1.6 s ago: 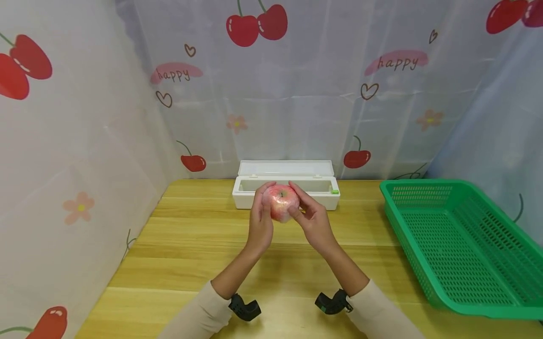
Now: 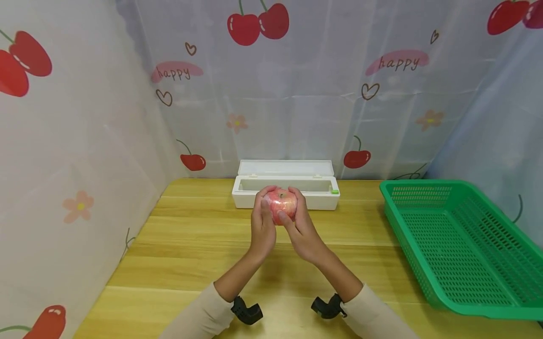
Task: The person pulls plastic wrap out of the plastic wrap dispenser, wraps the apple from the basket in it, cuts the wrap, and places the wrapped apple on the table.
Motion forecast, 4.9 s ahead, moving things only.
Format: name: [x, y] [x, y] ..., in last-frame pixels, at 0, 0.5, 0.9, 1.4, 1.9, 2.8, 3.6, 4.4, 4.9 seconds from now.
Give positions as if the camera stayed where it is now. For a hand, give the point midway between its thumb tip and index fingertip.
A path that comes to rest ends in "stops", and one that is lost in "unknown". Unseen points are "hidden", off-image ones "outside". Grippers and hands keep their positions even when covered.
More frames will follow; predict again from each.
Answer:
red apple in plastic wrap: [281, 205] [281, 205] [283, 205] [282, 204] [288, 205] [295, 212] [292, 223] [289, 231] [290, 235]
left hand: [274, 192] [273, 190] [279, 194] [278, 193] [283, 191] [286, 210] [287, 223] [285, 233] [286, 234]
right hand: [284, 199] [283, 200] [285, 200] [285, 198] [293, 202] [302, 210] [300, 221] [296, 230] [299, 236]

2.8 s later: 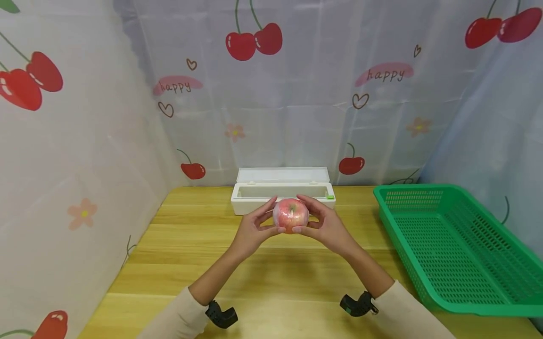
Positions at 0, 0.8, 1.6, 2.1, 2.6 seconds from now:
red apple in plastic wrap: [291, 215] [289, 226] [286, 235] [287, 238] [287, 244]
left hand: [282, 213] [283, 226] [282, 236] [283, 238] [284, 244]
right hand: [297, 212] [296, 224] [293, 233] [295, 239] [295, 244]

